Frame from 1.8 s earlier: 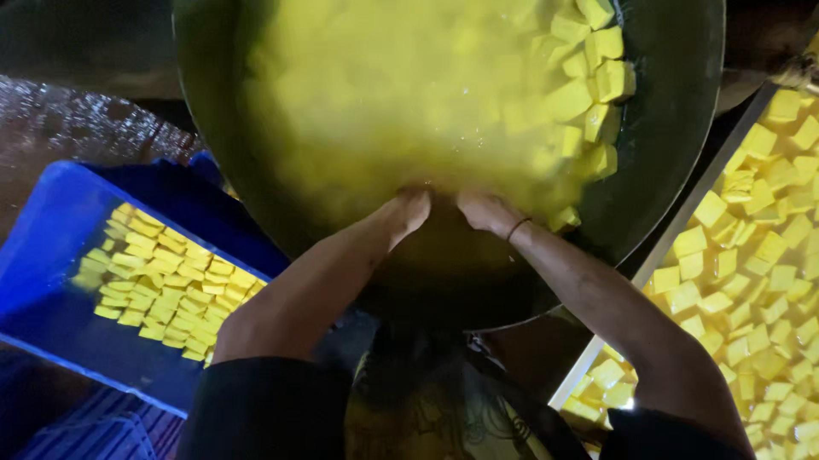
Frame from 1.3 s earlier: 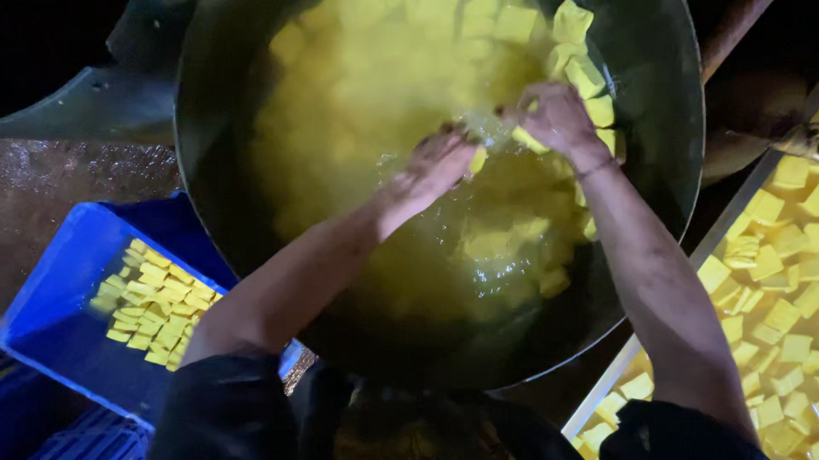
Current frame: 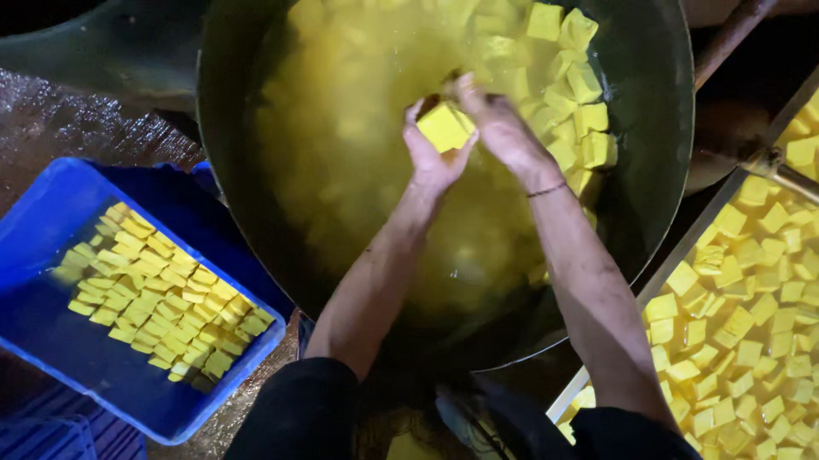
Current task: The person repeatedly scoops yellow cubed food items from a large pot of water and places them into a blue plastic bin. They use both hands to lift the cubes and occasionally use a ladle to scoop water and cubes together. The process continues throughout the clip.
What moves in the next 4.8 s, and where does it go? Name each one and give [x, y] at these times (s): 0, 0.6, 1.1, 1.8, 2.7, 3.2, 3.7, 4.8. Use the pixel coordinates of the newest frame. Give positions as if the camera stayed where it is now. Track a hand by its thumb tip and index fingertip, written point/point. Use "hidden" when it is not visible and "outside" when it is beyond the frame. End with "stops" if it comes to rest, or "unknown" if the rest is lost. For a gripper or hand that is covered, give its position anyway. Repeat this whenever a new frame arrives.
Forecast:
stack of yellow tofu cubes: [445, 126] [358, 76] [199, 128] [193, 258] [99, 208] hidden hidden hidden
left hand: [421, 98]/[445, 94] [319, 57]/[338, 41] [140, 122]/[158, 93] [194, 233]/[204, 200] [96, 214]/[106, 191] [211, 198]/[188, 178] [472, 301]/[478, 290] [469, 203]/[473, 186]
right hand: [466, 89]/[448, 95] [419, 171]/[423, 156] [432, 180]/[425, 163] [149, 303]/[121, 246] [62, 224]/[58, 187] [271, 398]/[267, 338] [482, 240]/[491, 234] [503, 97]/[503, 76]

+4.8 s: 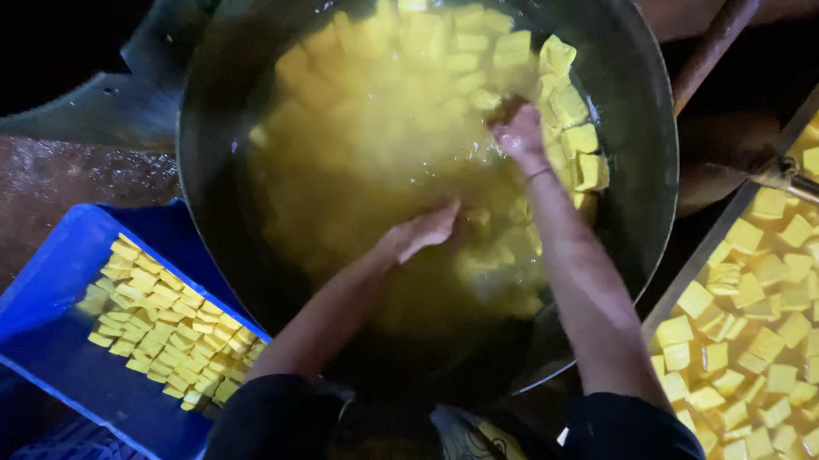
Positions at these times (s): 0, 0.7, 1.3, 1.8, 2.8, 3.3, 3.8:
stack of yellow tofu cubes: hidden [473, 169] [416, 130] [355, 127] [144, 307] [42, 317] hidden
left hand: [463, 223]/[467, 205] [451, 136]/[475, 126] [383, 115]/[408, 101] [321, 123]/[332, 90] [143, 289]/[159, 255] [145, 291]/[118, 298] [144, 284]/[130, 297]
right hand: [488, 115]/[486, 94] [470, 158]/[479, 139] [522, 189]/[503, 178] [474, 230]/[476, 229] [123, 340]/[74, 285] [12, 331]/[31, 311] [139, 325]/[155, 299]

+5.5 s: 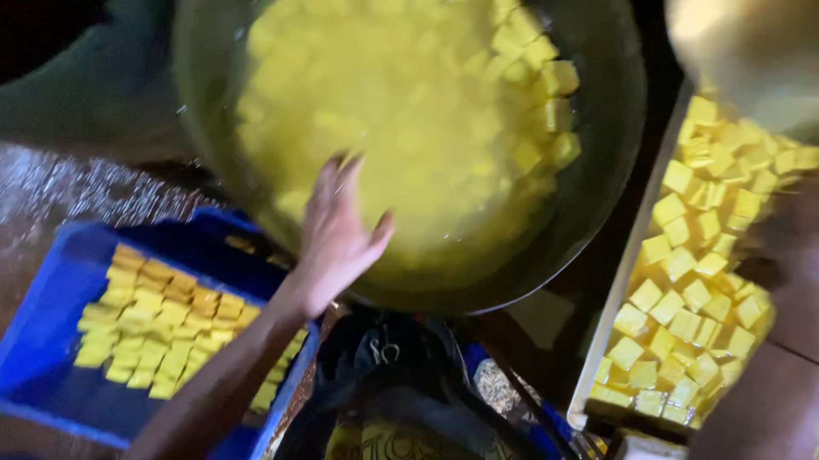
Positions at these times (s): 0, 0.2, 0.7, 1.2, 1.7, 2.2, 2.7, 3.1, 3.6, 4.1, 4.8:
metal ladle pan with handle: [755, 57] [579, 55] [442, 88] [443, 124] [378, 140] [176, 296] [212, 300] [226, 256] [315, 91] [517, 55] [416, 140]
left hand: [390, 214]/[356, 154] [408, 175]/[390, 108] [383, 171]/[371, 136] [361, 160]/[353, 153] [251, 208]/[235, 184] [108, 412]/[91, 395] [199, 366]/[175, 368] [256, 341]/[217, 345] [236, 323]/[193, 340] [409, 168]/[388, 114] [358, 204]/[333, 170]
right hand: [730, 202]/[716, 203] [571, 179]/[569, 182] [491, 187]/[483, 193] [528, 212]/[529, 218] [522, 260]/[512, 250] [317, 341]/[316, 324] [301, 327]/[300, 321] [302, 303]/[294, 283] [363, 268]/[357, 226] [506, 189]/[516, 178] [480, 225]/[483, 216]

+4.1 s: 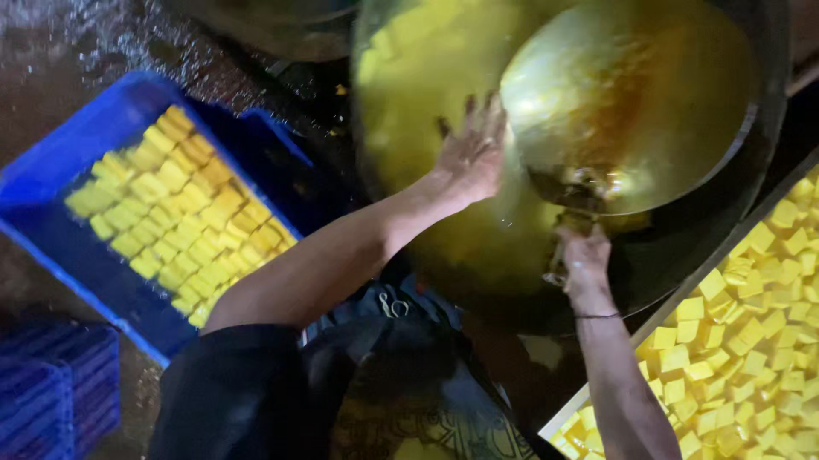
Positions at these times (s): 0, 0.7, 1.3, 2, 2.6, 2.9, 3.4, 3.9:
metal ladle pan with handle: [627, 105] [492, 140] [530, 159] [706, 110] [566, 73] [526, 94] [501, 106] [495, 116]
left hand: [490, 165]/[496, 106] [409, 175]/[400, 131] [438, 136]/[425, 105] outside [469, 158]/[460, 93] [451, 194]/[431, 151] [444, 205]/[428, 176] [413, 115]/[398, 93]
right hand: [558, 224]/[570, 217] [517, 246]/[520, 238] [604, 265]/[597, 248] [707, 268]/[685, 228] [543, 197]/[545, 193] [515, 208]/[526, 201] [511, 207]/[514, 204] [545, 214]/[549, 191]

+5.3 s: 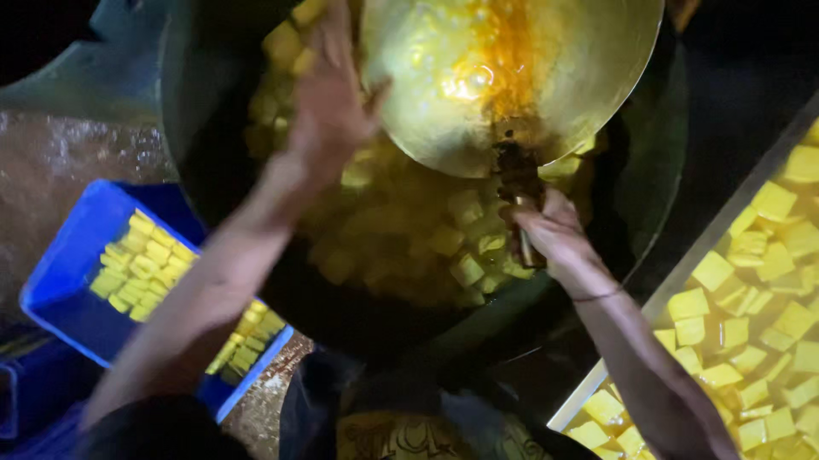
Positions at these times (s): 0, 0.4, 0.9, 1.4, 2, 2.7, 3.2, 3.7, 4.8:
metal ladle pan with handle: [509, 57] [476, 82] [448, 97] [445, 108] [432, 117] [464, 151] [747, 34] [469, 35] [482, 86]
left hand: [400, 91]/outside [427, 157]/[388, 108] [447, 180]/[413, 146] [443, 184]/[413, 157] [383, 154]/[374, 146] [355, 150]/[346, 142] outside outside [443, 171]/[408, 131]
right hand: [505, 210]/[513, 192] [478, 205]/[483, 197] [464, 221]/[488, 195] [468, 215]/[481, 207] [498, 209]/[511, 185] [590, 248]/[574, 195] [793, 219]/[742, 169] [506, 204]/[523, 172] [483, 213]/[516, 189]

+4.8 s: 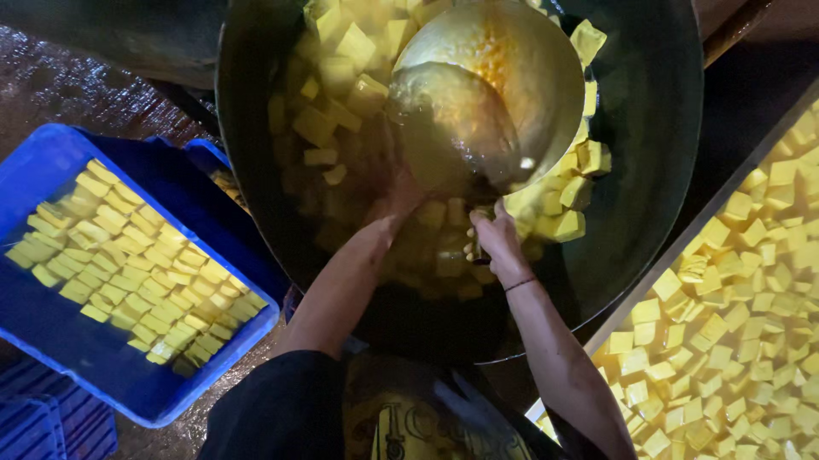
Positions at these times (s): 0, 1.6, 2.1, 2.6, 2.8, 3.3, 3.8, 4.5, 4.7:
metal ladle pan with handle: [486, 97] [467, 145] [608, 143] [644, 84] [507, 70] [493, 87] [481, 95] [479, 101] [476, 101]
left hand: [443, 171]/[414, 127] [369, 135]/[363, 122] [636, 51]/outside outside [441, 28]/outside [442, 161]/[410, 100] [447, 162]/[421, 112] [446, 159]/[428, 118] [452, 160]/[437, 122]
right hand: [473, 215]/[501, 198] [532, 241]/[532, 213] [678, 287]/[658, 238] [617, 255]/[610, 212] [514, 230]/[517, 221] [484, 205]/[485, 195] [475, 209]/[500, 192] [476, 209]/[480, 209] [478, 208]/[479, 213]

